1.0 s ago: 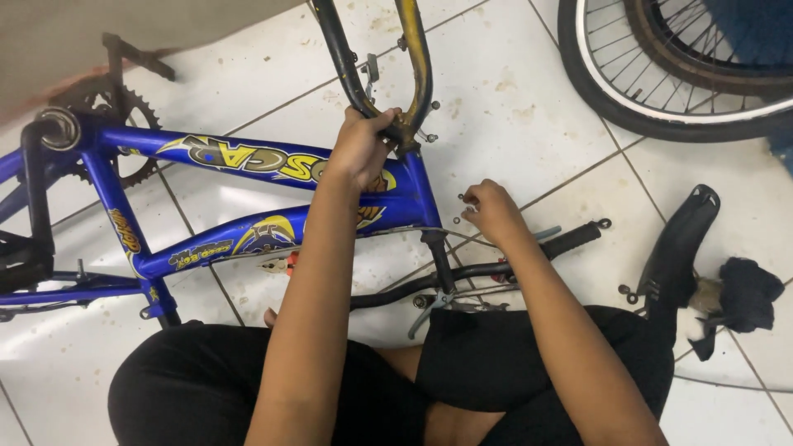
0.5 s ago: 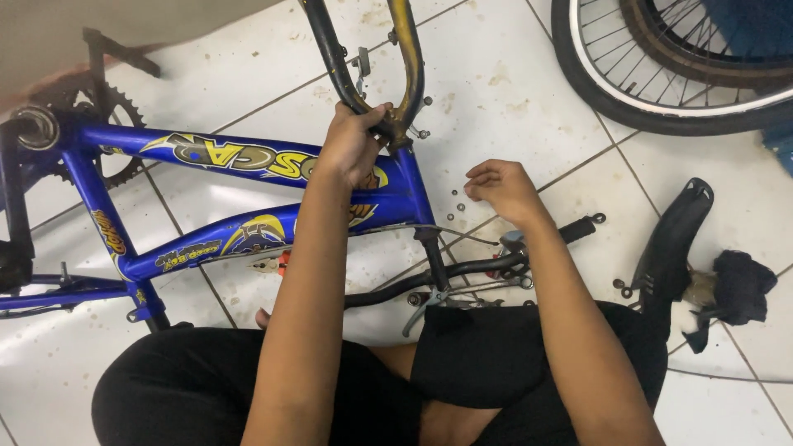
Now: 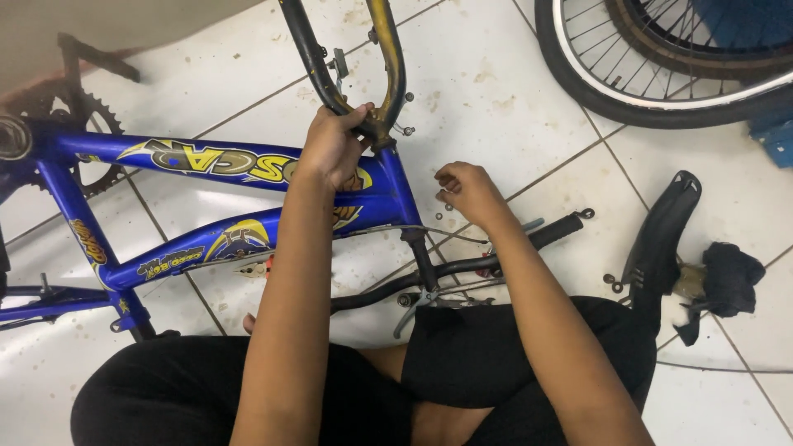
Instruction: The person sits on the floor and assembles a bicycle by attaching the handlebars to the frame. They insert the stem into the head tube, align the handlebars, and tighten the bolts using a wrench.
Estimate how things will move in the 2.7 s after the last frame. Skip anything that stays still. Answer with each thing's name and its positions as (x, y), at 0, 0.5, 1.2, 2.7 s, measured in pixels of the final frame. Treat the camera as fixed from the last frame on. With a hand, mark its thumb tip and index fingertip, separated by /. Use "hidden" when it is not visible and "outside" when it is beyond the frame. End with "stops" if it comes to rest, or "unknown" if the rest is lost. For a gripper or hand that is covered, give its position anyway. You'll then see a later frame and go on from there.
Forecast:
small metal nut: (441, 182) (445, 175) (372, 114) (378, 115)
left hand: (367, 105)/(346, 98) (365, 101)/(347, 97) (373, 102)/(359, 99) (348, 84)/(366, 94)
right hand: (441, 200)/(437, 180) (445, 191)/(445, 170) (379, 121)/(374, 105) (380, 125)/(385, 112)

